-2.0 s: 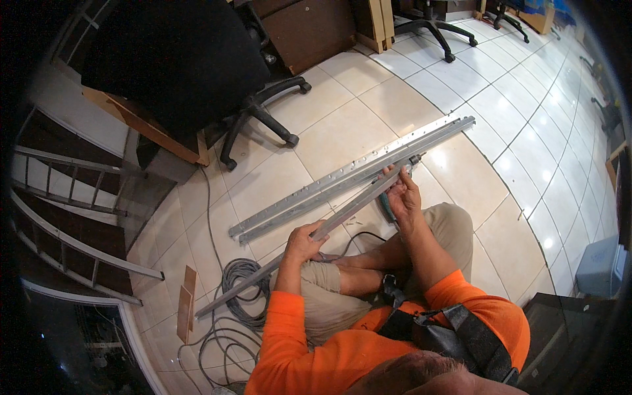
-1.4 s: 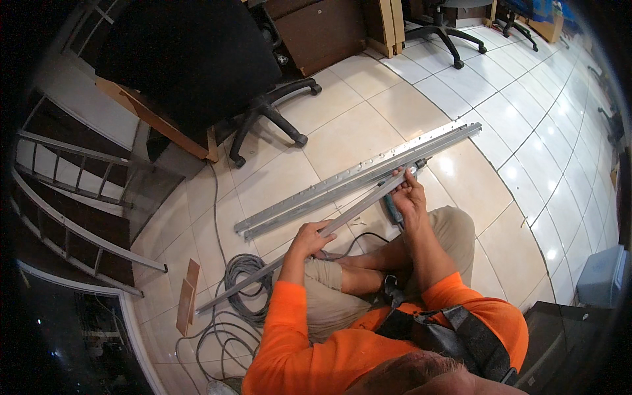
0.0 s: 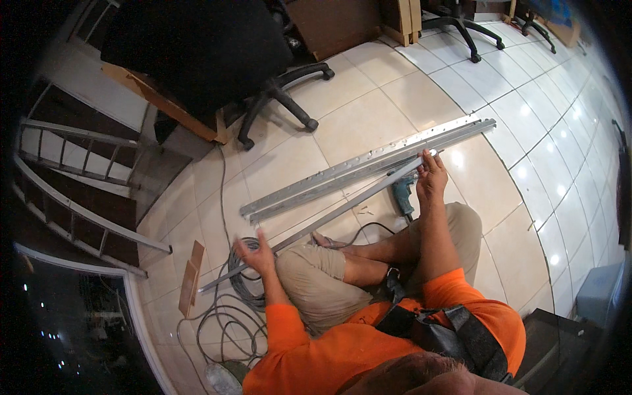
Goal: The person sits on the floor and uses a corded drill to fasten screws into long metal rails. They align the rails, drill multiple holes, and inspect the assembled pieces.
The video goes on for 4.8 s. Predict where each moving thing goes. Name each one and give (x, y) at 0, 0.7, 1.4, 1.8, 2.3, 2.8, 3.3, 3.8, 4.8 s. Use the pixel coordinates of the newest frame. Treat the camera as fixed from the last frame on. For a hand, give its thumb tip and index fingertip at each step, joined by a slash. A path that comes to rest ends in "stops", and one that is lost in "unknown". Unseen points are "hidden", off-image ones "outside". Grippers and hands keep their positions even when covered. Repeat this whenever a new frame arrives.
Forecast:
long silver metal rail: (321, 221) (275, 211) (233, 102) (331, 178) (352, 190) (352, 206) (354, 214) stops
left hand: (262, 231)/(235, 235) (194, 260)/(201, 240) (238, 132)/(219, 140) (297, 202)/(280, 191) (306, 218)/(294, 201) (312, 232)/(304, 212) (316, 237)/(307, 220) (315, 240)/(309, 220) (324, 238)/(319, 223)
right hand: (425, 151)/(427, 148) (442, 145)/(446, 147) (443, 146)/(433, 142) (487, 138)/(472, 131) (503, 152)/(484, 139) (501, 160)/(480, 148) (502, 160)/(482, 156) (500, 159)/(480, 157) (486, 151)/(481, 149)

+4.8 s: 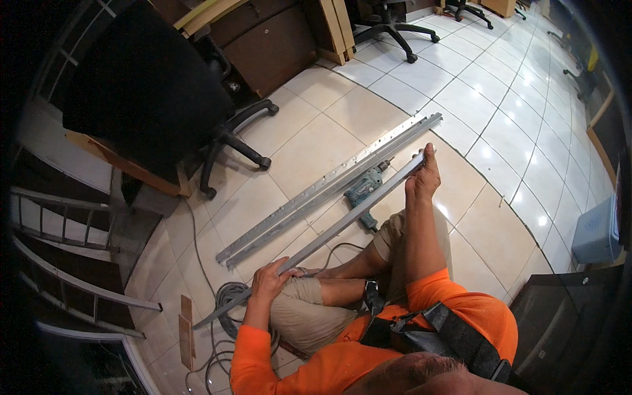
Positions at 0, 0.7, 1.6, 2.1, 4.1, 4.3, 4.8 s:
long silver metal rail: (316, 243) (302, 231) (325, 166) (322, 161) (308, 168) stops
lit cigarette: hidden hidden hidden hidden (442, 159) (415, 157) (367, 279)
left hand: (295, 271)/(287, 258) (305, 242)/(297, 224) (328, 168)/(326, 153) (324, 164)/(318, 148) (290, 235)/(281, 228) (295, 250)/(283, 241) (276, 226)/(267, 223)
right hand: (429, 147)/(424, 146) (426, 142)/(452, 145) (347, 201)/(349, 190) (343, 202)/(345, 191) (442, 163)/(437, 155) (411, 168)/(402, 155) (379, 255)/(300, 275)

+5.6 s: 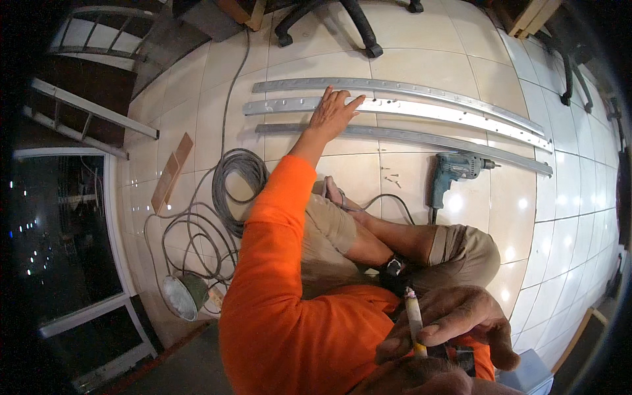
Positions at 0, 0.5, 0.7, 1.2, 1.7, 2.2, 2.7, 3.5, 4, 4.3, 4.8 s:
long silver metal rail with screws: (405, 109) (378, 127) (379, 136) (391, 175) (399, 184) (404, 195) (405, 202) (408, 206) (405, 199) (404, 199) (411, 197)
lit cigarette: (415, 322) (404, 336) stops
left hand: (354, 113)/(364, 96) (340, 148)/(355, 125) (291, 174)/(299, 152) (261, 233)/(255, 205) (252, 236)/(231, 218) (249, 238)/(227, 223) (252, 236)/(229, 220) (252, 232)/(232, 214) (248, 229)/(233, 208) stops
right hand: (502, 361)/(415, 339) (501, 172)/(483, 167) (525, 188)/(505, 183) (546, 200)/(532, 173) (562, 218)/(556, 191) (565, 227)/(561, 200) (563, 232)/(560, 208) (569, 239)/(571, 217) (571, 246)/(572, 217) (574, 252)/(578, 231) (584, 250)/(586, 237)

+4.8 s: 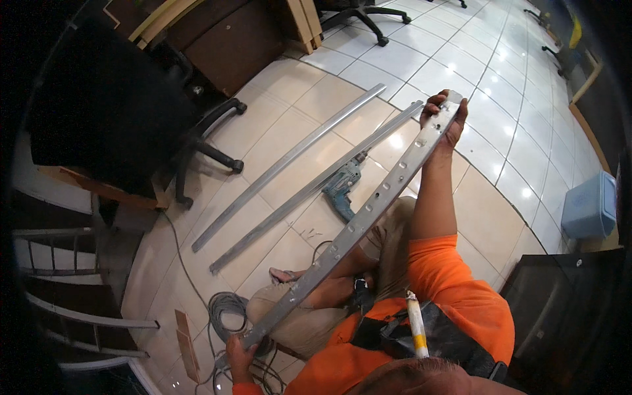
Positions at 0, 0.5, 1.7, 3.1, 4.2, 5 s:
long silver metal rail with screws: (354, 231) (305, 246) (300, 194) (271, 218) (282, 210) (298, 201)
left hand: (257, 345)/(239, 335) (244, 308)/(221, 300) (203, 282)/(202, 265) (159, 298)/(169, 265) (166, 290)/(163, 254) (168, 268)/(168, 255)
right hand: (467, 102)/(454, 95) (494, 113)/(466, 89) (427, 129)/(414, 130) (420, 127)/(408, 127) (426, 128)/(408, 127) (418, 135)/(399, 135)

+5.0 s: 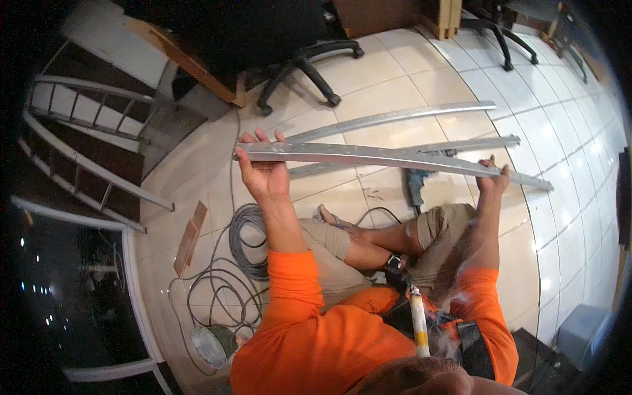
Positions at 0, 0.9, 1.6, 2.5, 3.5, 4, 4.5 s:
long silver metal rail with screws: (390, 157) (418, 163) (392, 157) (371, 149) (390, 153) (385, 156) (393, 157)
lit cigarette: (419, 322) (419, 322) (419, 322) (419, 322) (415, 308) (449, 149) (489, 156)
left hand: (236, 152)/(240, 141) (237, 152)/(246, 148) (256, 168)/(277, 162) (252, 179)/(273, 167) (288, 170)/(292, 171) (290, 173)/(293, 176) (303, 175)/(306, 184)
right hand: (506, 166)/(491, 155) (501, 166)/(485, 156) (468, 141)/(453, 144) (448, 127)/(439, 138) (501, 301)/(425, 266) (465, 152)/(442, 134) (480, 151)/(479, 146)

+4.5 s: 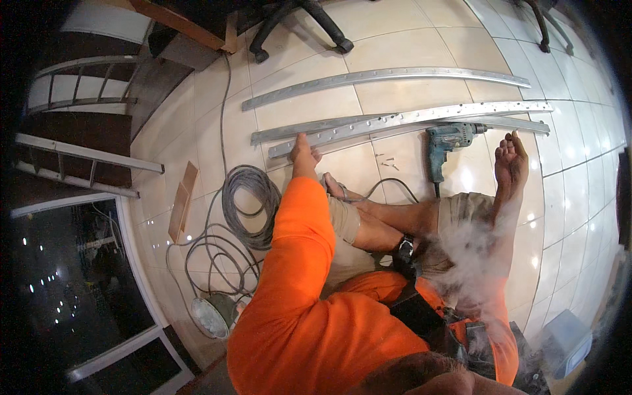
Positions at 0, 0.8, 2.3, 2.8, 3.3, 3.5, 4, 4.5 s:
long silver metal rail with screws: (407, 118) (401, 116) (390, 120) (389, 115) (389, 113) (392, 110) (389, 119) (385, 117)
teal corded drill: (446, 138) (446, 138) (446, 138) (446, 138) (446, 138) (449, 138) (451, 135) (475, 139)
lit cigarette: (513, 136) (494, 129) (428, 316) (427, 319) (433, 327) stops
left hand: (303, 133)/(305, 142) (337, 127)/(321, 138) (360, 143)/(341, 126) (356, 136)/(339, 124) (357, 130)/(344, 121) (360, 129)/(346, 117) (370, 137)/(352, 123) (362, 133)/(344, 123)
right hand: (511, 136)/(510, 129) (498, 131)/(492, 123) (519, 342)/(408, 348) (516, 335)/(426, 332) (445, 190)/(415, 160) (418, 144)/(438, 141) (428, 147)/(469, 141) (453, 149)/(472, 139)

